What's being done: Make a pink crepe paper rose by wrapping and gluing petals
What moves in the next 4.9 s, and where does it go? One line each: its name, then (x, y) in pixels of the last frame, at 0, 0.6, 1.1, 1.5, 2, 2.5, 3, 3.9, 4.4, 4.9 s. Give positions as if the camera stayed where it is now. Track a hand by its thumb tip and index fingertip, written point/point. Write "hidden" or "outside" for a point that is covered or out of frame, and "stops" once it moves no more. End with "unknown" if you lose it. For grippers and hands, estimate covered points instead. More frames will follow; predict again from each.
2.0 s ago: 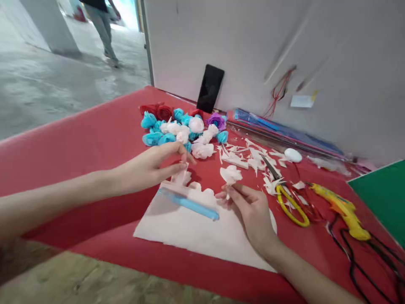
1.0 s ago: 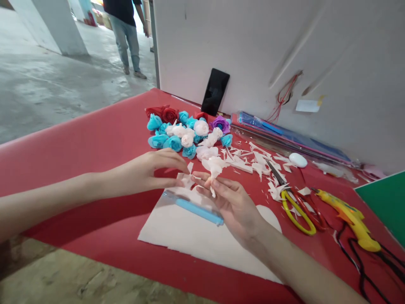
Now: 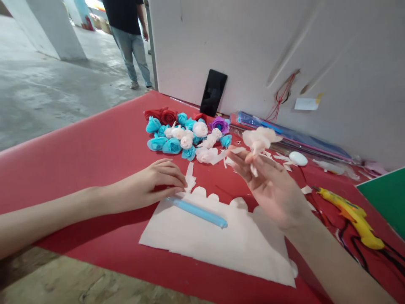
pink crepe paper rose: (261, 140) (221, 174) (224, 174) (226, 174) (223, 175) (225, 175) (270, 158) outside outside (361, 160)
narrow pink crepe paper strip: (219, 157) (193, 200) (197, 203) (197, 199) (200, 196) (203, 200) (235, 164) (382, 160) (280, 131) (362, 178)
light blue pen: (197, 212) (197, 212) (197, 212) (197, 212) (197, 212) (202, 223) (207, 206) (256, 215) stops
left hand: (181, 189)/(185, 196) (182, 197)/(179, 201) (183, 200)/(183, 204) (183, 194)/(181, 202) (185, 187)/(188, 188) (185, 212)/(195, 219) (208, 184)/(205, 194) (285, 143)/(286, 120) (273, 135)/(254, 136) (328, 170)/(327, 204)
right hand: (248, 158)/(247, 169) (217, 184)/(214, 196) (220, 184)/(219, 197) (222, 184)/(223, 198) (219, 186)/(218, 197) (221, 185)/(222, 198) (258, 167)/(255, 172) outside outside/(403, 174) (332, 178)/(326, 189)

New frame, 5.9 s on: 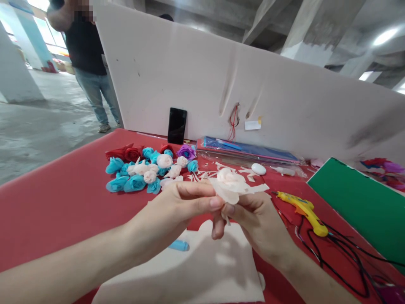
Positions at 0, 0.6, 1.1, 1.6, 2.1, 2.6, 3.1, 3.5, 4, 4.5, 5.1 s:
pink crepe paper rose: (229, 185) (217, 184) (231, 189) (236, 182) (241, 189) (228, 182) (226, 183) (224, 187) (221, 191) (222, 196) (223, 196)
narrow pink crepe paper strip: (254, 189) hidden hidden (221, 197) (235, 196) (249, 196) (259, 193) (259, 200) (262, 213) (264, 205) (273, 235)
left hand: (227, 200)/(227, 222) (221, 199)/(220, 209) (224, 199)/(222, 213) (220, 194)/(222, 220) (225, 198)/(222, 229) (225, 201)/(222, 226) (221, 203)/(217, 227) (226, 204)/(225, 221) (218, 205)/(225, 203) (220, 212)/(226, 204) (225, 213)/(230, 208)
right hand: (217, 203)/(211, 225) (219, 204)/(207, 206) (227, 205)/(213, 220) (225, 200)/(209, 222) (226, 208)/(212, 221) (222, 203)/(212, 230) (217, 208)/(221, 240) (208, 214)/(205, 221) (216, 214)/(213, 205) (225, 210)/(221, 206) (231, 216)/(229, 213)

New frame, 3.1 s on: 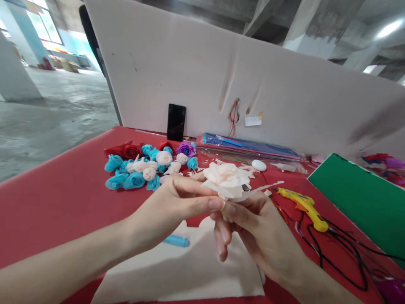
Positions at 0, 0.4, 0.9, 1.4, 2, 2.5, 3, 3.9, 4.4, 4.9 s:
pink crepe paper rose: (226, 179) (224, 183) (221, 187) (222, 192) (223, 192) (221, 185) (217, 180) (229, 179) (229, 179) (217, 168)
narrow pink crepe paper strip: (261, 188) (260, 196) (264, 209) (266, 201) (275, 232) (267, 235) (255, 215) (237, 193) (241, 199) (237, 189)
left hand: (221, 199)/(217, 224) (227, 200)/(226, 218) (218, 202)/(225, 200) (220, 208)/(226, 201) (225, 210)/(230, 204) (227, 201)/(227, 213) (224, 196)/(225, 207) (227, 194)/(227, 221) (228, 197)/(223, 223) (225, 187)/(217, 214)
right hand: (216, 205)/(222, 237) (208, 210)/(204, 218) (216, 210)/(212, 201) (225, 206)/(221, 202) (232, 213)/(230, 209) (231, 212)/(224, 209) (225, 202)/(221, 210) (214, 211)/(223, 200) (218, 202)/(217, 200) (210, 210)/(203, 221)

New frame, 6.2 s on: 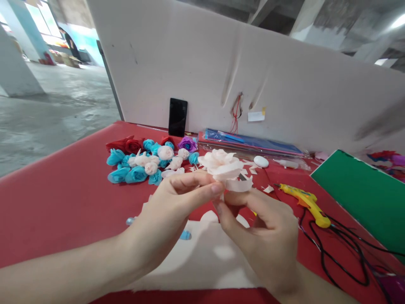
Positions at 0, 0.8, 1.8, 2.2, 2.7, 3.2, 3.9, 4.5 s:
pink crepe paper rose: (220, 165) (212, 156) (239, 185) (236, 190) (251, 184) (245, 179) (241, 179) (242, 186)
narrow pink crepe paper strip: (239, 185) (230, 173) (252, 258) (247, 246) (248, 223) (212, 204) (203, 175) (208, 177)
left hand: (226, 184)/(222, 206) (220, 175)/(210, 200) (231, 205)/(225, 221) (225, 209)/(228, 210) (232, 197)/(211, 203) (231, 189)/(222, 194) (227, 180)/(227, 193) (225, 182)/(203, 197)
right hand: (220, 200)/(219, 214) (213, 199)/(219, 213) (219, 221)/(231, 207) (211, 223)/(229, 204) (222, 213)/(240, 205) (222, 188)/(230, 197) (223, 187)/(232, 200) (220, 195)/(230, 200)

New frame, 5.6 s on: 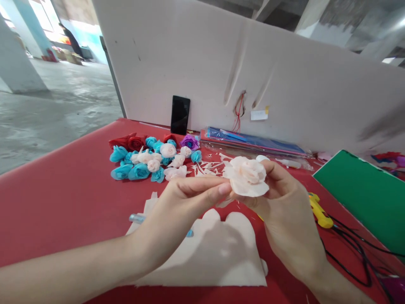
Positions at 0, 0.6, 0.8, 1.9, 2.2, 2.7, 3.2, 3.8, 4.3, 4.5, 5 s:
pink crepe paper rose: (246, 177) (248, 175) (244, 173) (244, 174) (246, 174) (247, 176) (249, 182) (243, 178) (237, 170) stops
narrow pink crepe paper strip: hidden hidden hidden hidden hidden hidden (237, 182) (238, 187) (238, 193) (238, 195) (237, 199)
left hand: (233, 183)/(231, 217) (233, 183)/(235, 219) (233, 181)/(238, 207) (232, 185)/(245, 193) (234, 186)/(249, 188) (232, 186)/(235, 207) (223, 184)/(231, 203) (222, 183)/(227, 196) (230, 183)/(227, 201) (232, 189)/(227, 204) (232, 193)/(222, 208)
right hand: (225, 191)/(245, 174) (224, 189)/(233, 171) (221, 186)/(234, 184) (222, 195)/(231, 179) (223, 200)/(243, 183) (227, 196)/(239, 180) (227, 189)/(238, 182) (228, 182)/(234, 177) (243, 180)/(243, 180) (232, 183)/(235, 180) (231, 185)/(231, 181)

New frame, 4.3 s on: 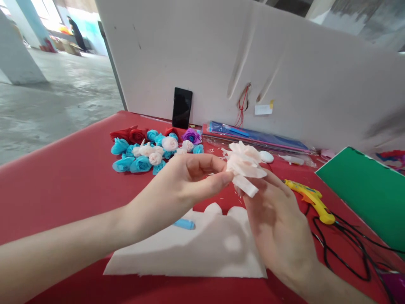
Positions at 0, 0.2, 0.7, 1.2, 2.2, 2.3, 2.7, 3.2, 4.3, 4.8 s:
pink crepe paper rose: (244, 162) (245, 164) (246, 165) (252, 174) (250, 163) (243, 154) (243, 160) (245, 163) (252, 173) (253, 190)
narrow pink crepe paper strip: (245, 186) (244, 188) (243, 191) (237, 190) (247, 196) (241, 184) (237, 184) (242, 192) (260, 202) (250, 225)
left hand: (236, 176)/(233, 194) (238, 182)/(233, 197) (237, 186)/(228, 201) (236, 191)/(230, 203) (233, 178)/(229, 194) (225, 171)/(225, 185) (227, 173)/(224, 187) (237, 184)/(224, 198) (241, 198)/(245, 204) (230, 214)/(234, 214)
right hand: (250, 173)/(251, 172) (238, 176)/(241, 173) (238, 178)/(238, 173) (240, 181)/(245, 165) (247, 179)/(247, 177) (245, 180)/(241, 183) (234, 182)/(234, 190) (242, 191)/(247, 200) (249, 191)/(246, 180) (235, 215)/(233, 186)

